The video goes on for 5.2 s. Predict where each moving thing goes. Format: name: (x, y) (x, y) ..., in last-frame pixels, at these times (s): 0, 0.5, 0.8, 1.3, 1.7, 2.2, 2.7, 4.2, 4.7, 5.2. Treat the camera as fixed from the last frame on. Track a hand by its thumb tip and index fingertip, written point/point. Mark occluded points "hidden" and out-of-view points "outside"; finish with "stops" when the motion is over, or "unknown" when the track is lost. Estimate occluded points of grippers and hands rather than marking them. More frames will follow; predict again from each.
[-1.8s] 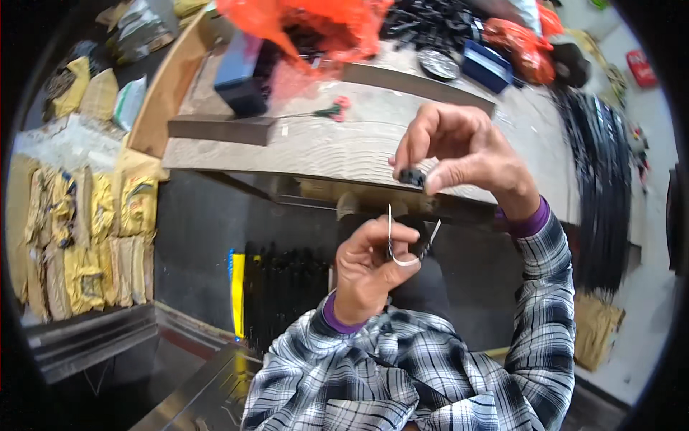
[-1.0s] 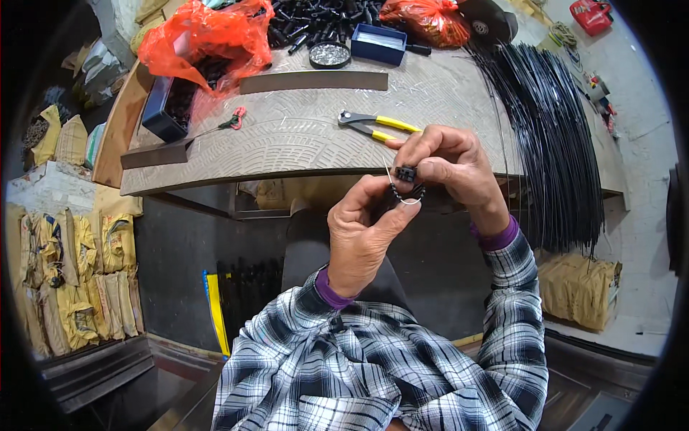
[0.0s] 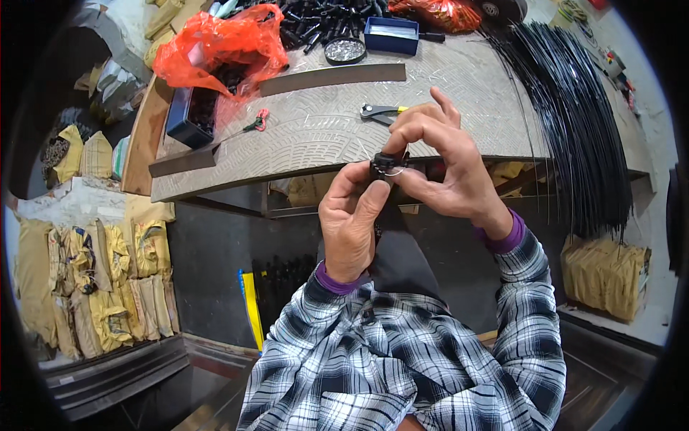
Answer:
black plastic ring hub: (386, 163) (377, 169) (356, 198) (318, 254) (309, 283) (285, 275) (287, 247) (307, 280) (299, 275) (298, 265)
bent silver wire: (392, 172) (362, 171) (358, 208) (320, 264) (311, 293) (286, 284) (293, 241) (323, 276) (313, 270) (314, 270)
wired bundle of black umbrella ribs: (379, 178) (373, 207) (359, 238) (331, 282) (326, 296) (319, 276) (314, 260) hidden hidden hidden
yellow-handled end nippers: (392, 114) (392, 114) (392, 114) (392, 114) (392, 114) (392, 114) (392, 114) (392, 114) (403, 110) (362, 233)
left hand: (383, 190)/(377, 163) (373, 187)/(363, 157) (348, 212)/(346, 185) (304, 273)/(318, 245) (292, 302)/(310, 270) (276, 291)/(289, 266) (291, 262)/(279, 237) (341, 290)/(324, 270) (300, 291)/(319, 263) (290, 280)/(320, 251)
right hand: (403, 172)/(400, 153) (391, 179)/(384, 164) (371, 217)/(369, 200) (328, 276)/(342, 258) (315, 294)/(323, 268) (300, 290)/(302, 255) (299, 262)/(296, 243) (347, 264)/(335, 254) (410, 121)/(426, 111) (382, 194)/(340, 195)

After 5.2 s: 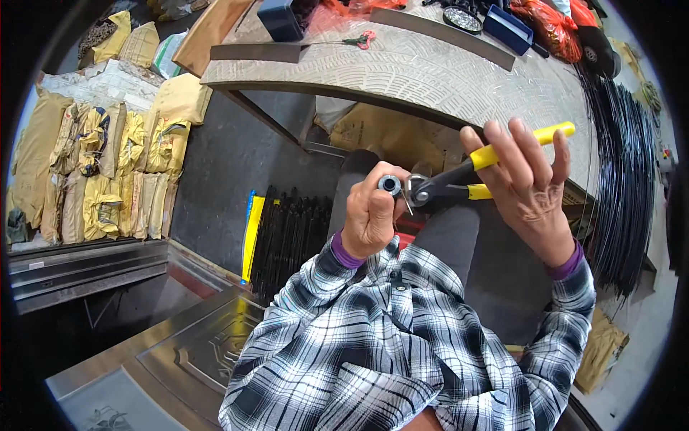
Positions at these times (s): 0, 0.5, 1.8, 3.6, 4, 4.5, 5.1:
black plastic ring hub: (389, 185) (397, 216) (425, 255) (389, 161) (385, 160) (402, 148) (408, 214)
yellow-handled end nippers: (468, 179) (467, 220) (477, 280) (462, 6) (463, 3) (490, 126) (494, 191)
left hand: (385, 197)/(408, 183) (410, 247)/(419, 183) (429, 292)/(461, 242) (386, 158)/(412, 153) (379, 157)/(408, 152) (390, 146)/(423, 146) (402, 225)/(426, 201)
right hand: (494, 153)/(467, 132) (481, 242)/(483, 220) (494, 293)/(478, 274) (459, 18)/(467, 17) (459, 14)/(467, 12) (429, 152)/(437, 146) (409, 221)/(426, 211)

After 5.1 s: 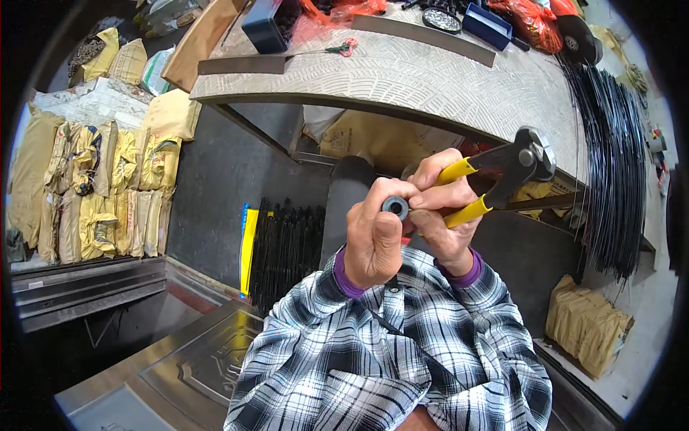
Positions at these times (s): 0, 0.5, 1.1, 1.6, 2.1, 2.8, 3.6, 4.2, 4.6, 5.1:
black plastic ring hub: (395, 208) (364, 194) (365, 192) (363, 195) (378, 210) (97, 320) hidden hidden hidden hidden
yellow-handled end nippers: (481, 183) (434, 164) (435, 185) (431, 194) (458, 222) (488, 92) stops
bundle of black umbrella ribs: hidden hidden hidden hidden hidden hidden hidden (601, 141) (609, 142) (628, 134)
left hand: (389, 218)/(412, 195) (354, 202)/(383, 186) (358, 199)/(388, 184) (361, 202)/(380, 165) (365, 219)/(404, 203) (100, 345)/(79, 287) (333, 183)/(325, 168) (366, 194)/(368, 185) (372, 198)/(375, 191) (378, 211)/(381, 203)
right hand: (397, 216)/(413, 204) (391, 201)/(385, 181) (461, 187)/(439, 153) (455, 205)/(447, 188) (482, 249)/(465, 234) (495, 109)/(496, 93) (592, 159)/(611, 154) (605, 149)/(605, 148) (608, 149)/(607, 148) (631, 152)/(630, 154)

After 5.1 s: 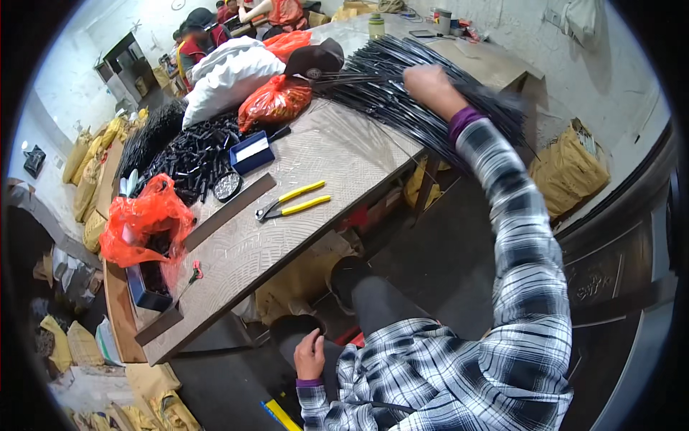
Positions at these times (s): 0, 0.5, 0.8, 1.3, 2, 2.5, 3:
bundle of black umbrella ribs: (398, 78) (386, 58) (363, 46) (304, 103) (241, 210) (243, 205) (241, 204)
left hand: (320, 339)/(318, 332) (326, 337)/(324, 331) (327, 342)/(324, 335) (337, 240)/(323, 216) (235, 202)/(241, 184) (228, 191)/(235, 175) (235, 181)/(232, 173)
right hand: (414, 85)/(416, 85) (383, 22)/(380, 19) (339, 1)/(349, 12) (281, 106)/(291, 102) (264, 217)/(257, 227) (274, 207)/(267, 212) (261, 170)/(268, 178)

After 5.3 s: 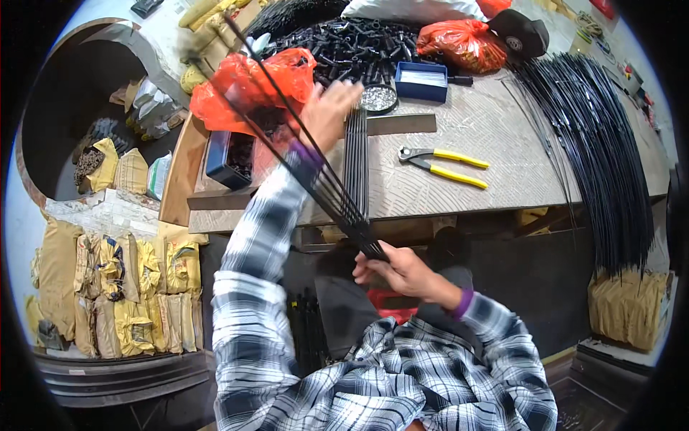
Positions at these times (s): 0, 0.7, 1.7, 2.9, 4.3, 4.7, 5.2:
bundle of black umbrella ribs: (353, 210) (371, 191) (369, 188) (365, 194) (369, 199) (371, 199) (366, 207)
left hand: (343, 111)/(358, 94) (385, 227)/(382, 175) (359, 202)/(380, 172) (357, 200)/(377, 174) (379, 220)/(381, 175) (385, 230)/(380, 170) (385, 243)/(377, 183)
right hand: (371, 263)/(360, 261) (392, 251)/(387, 239) (428, 70)/(426, 70) (390, 106)/(380, 107) (392, 106)/(388, 101) (424, 66)/(423, 62) (430, 73)/(427, 73)

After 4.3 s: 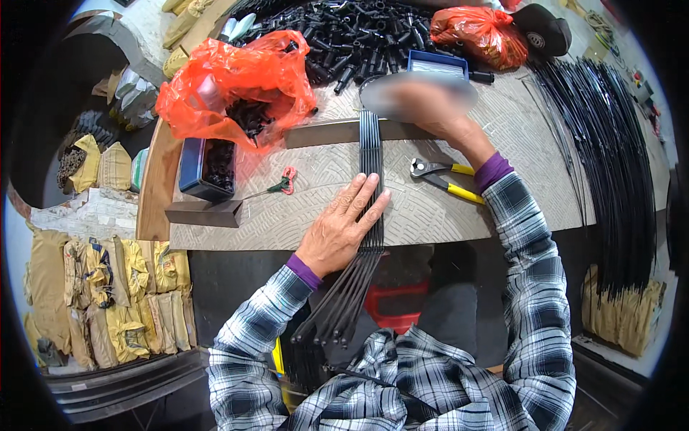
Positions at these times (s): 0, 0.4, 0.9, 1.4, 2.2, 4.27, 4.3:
bundle of black umbrella ribs: (371, 221) (374, 223) (369, 232) (369, 236) hidden (378, 223) (377, 222)
left hand: (382, 244)/(387, 193) (391, 258)/(387, 189) (390, 272)/(382, 204) (390, 273)/(380, 204) unknown
right hand: (400, 104)/(395, 98) (441, 58)/(438, 53) (445, 66)/(441, 65) (430, 64)/(431, 58) (435, 65)/(432, 61) (411, 80)/(412, 76) (424, 69)/(425, 64)

